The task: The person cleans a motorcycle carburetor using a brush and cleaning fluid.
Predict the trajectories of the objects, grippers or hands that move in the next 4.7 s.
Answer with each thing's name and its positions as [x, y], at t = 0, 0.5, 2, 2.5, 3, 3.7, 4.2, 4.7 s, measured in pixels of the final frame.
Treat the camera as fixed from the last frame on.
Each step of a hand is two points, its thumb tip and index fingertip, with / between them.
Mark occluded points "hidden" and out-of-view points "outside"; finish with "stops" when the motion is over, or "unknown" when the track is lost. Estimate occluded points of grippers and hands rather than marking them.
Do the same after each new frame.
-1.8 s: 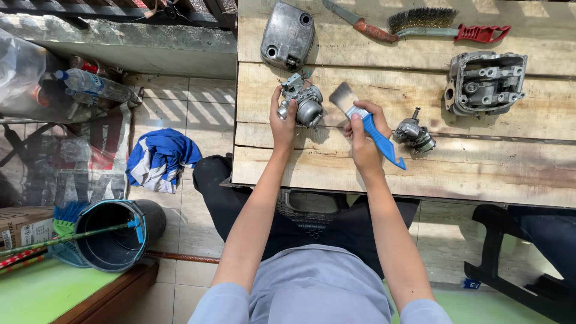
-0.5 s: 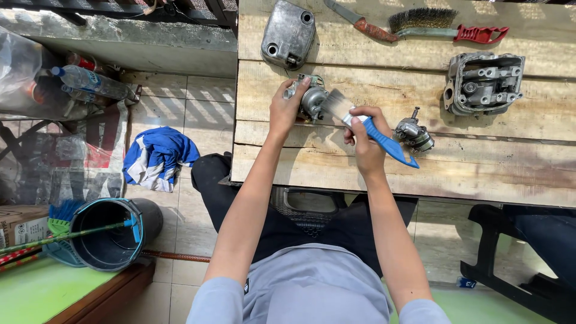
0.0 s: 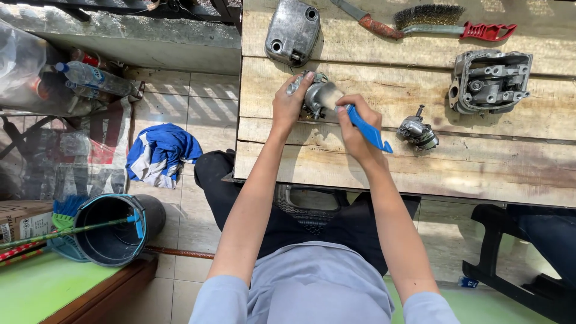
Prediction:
blue-handled paintbrush: [354, 116] [356, 111] [390, 103] [380, 102] [368, 105] [375, 102] [366, 109] [363, 111]
right hand: [340, 108]/[339, 106] [344, 105]/[341, 101] [378, 90]/[367, 96] [378, 82]/[355, 99] [357, 85]/[345, 97] [364, 84]/[357, 91] [352, 90]/[342, 99] [349, 95]/[342, 102]

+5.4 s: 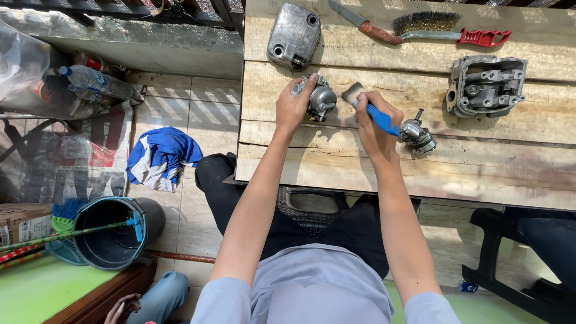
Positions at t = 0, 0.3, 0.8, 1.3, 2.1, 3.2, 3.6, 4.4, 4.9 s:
blue-handled paintbrush: [372, 110] [356, 111] [384, 112] [393, 116] [378, 111] [387, 104] [386, 104] [384, 103] [379, 106]
left hand: [316, 78]/[303, 82] [314, 78]/[304, 83] [325, 74]/[306, 84] [315, 91]/[304, 87] stops
right hand: [361, 93]/[357, 101] [346, 97]/[345, 107] [379, 96]/[373, 92] [383, 105]/[387, 98] [361, 102]/[356, 104] [380, 90]/[374, 89] [375, 91]/[370, 91] [373, 89]/[368, 90] [365, 96]/[360, 99]

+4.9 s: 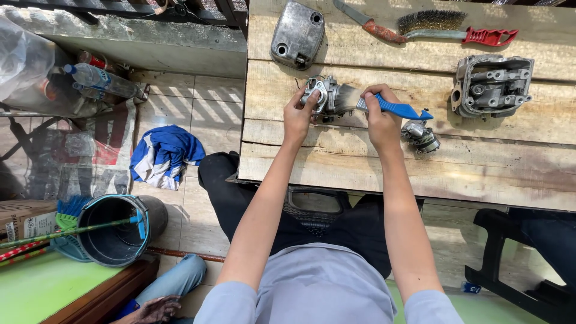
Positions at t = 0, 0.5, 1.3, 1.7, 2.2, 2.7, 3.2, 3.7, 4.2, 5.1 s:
blue-handled paintbrush: [383, 105] [398, 112] [384, 116] [382, 114] [376, 117] [379, 118] [381, 105] [354, 129] [380, 114] [378, 103]
right hand: [368, 94]/[364, 97] [381, 100]/[375, 104] [370, 99]/[363, 106] [371, 101]/[367, 102] [368, 100]/[363, 97] [364, 107]/[355, 111] [381, 93]/[376, 86] [342, 126]/[341, 123] [370, 103]/[365, 103] [369, 90]/[364, 92]

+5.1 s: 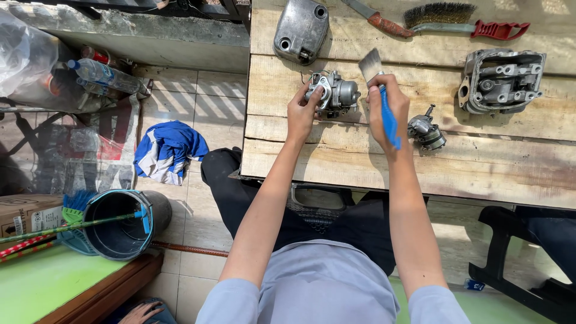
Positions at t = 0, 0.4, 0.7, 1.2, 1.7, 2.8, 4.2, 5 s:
blue-handled paintbrush: [383, 97] [370, 100] [384, 106] [384, 94] [366, 111] [388, 97] [384, 102] [372, 104]
right hand: [373, 84]/[369, 87] [358, 93]/[356, 92] [367, 105]/[363, 105] [371, 88]/[374, 69] [352, 113]/[350, 95] [367, 94]/[364, 80] [372, 93]/[369, 80] [357, 94]/[352, 93]

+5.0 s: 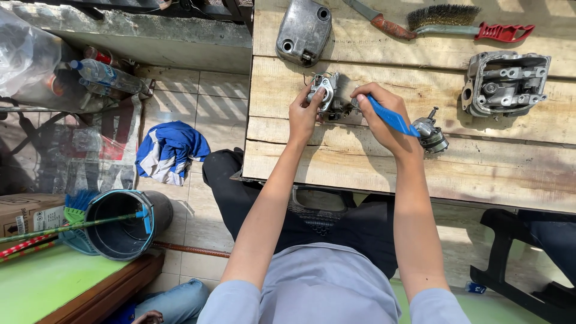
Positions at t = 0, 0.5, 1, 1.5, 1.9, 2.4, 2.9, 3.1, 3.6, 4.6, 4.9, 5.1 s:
silver metal carburetor: [331, 95] [333, 95] [332, 95] [334, 94] [334, 93] [334, 92] [339, 95] [344, 94] [342, 87] [340, 94] [336, 94] [335, 94]
blue-handled paintbrush: [373, 108] [377, 114] [394, 118] [393, 131] [407, 146] [403, 138] [415, 131] [412, 131] [410, 128] [412, 122] [378, 114] [377, 119]
left hand: [322, 90]/[318, 83] [322, 90]/[319, 83] [322, 91]/[319, 84] [323, 92]/[317, 83] [320, 88]/[319, 81] [317, 83]/[311, 89] [333, 78]/[322, 83] [339, 75]/[316, 80] [353, 91]/[327, 62] [339, 93]/[330, 69] [336, 91]/[328, 69] [335, 89]/[328, 69]
right hand: [358, 98]/[354, 97] [362, 105]/[357, 112] [379, 102]/[370, 107] [389, 115]/[380, 115] [412, 133]/[400, 131] [402, 133]/[398, 121] [416, 124]/[408, 114] [413, 123]/[401, 113] [412, 120]/[404, 113] [412, 111]/[410, 100] [369, 104]/[370, 99] [368, 111]/[369, 105]

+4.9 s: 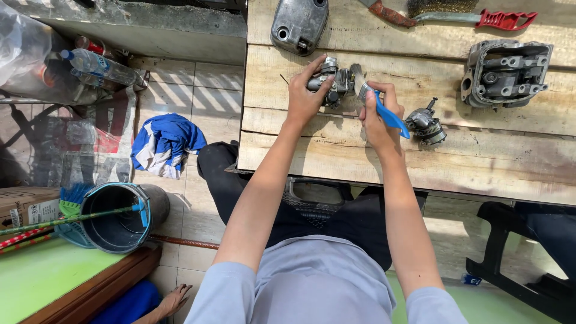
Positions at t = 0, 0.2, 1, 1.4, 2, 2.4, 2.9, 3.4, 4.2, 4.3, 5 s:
blue-handled paintbrush: [376, 102] [374, 107] [368, 107] [376, 124] [370, 114] [370, 125] [367, 111] [376, 119] [364, 124] [361, 130] [367, 115]
right hand: [367, 92]/[368, 87] [365, 98]/[367, 92] [360, 97]/[367, 90] [364, 115]/[365, 116] [361, 104]/[368, 98] [358, 116]/[361, 115] [359, 101]/[366, 95] [364, 111]/[367, 108] [355, 113]/[360, 110] [352, 120]/[355, 116] [359, 106]/[364, 100]

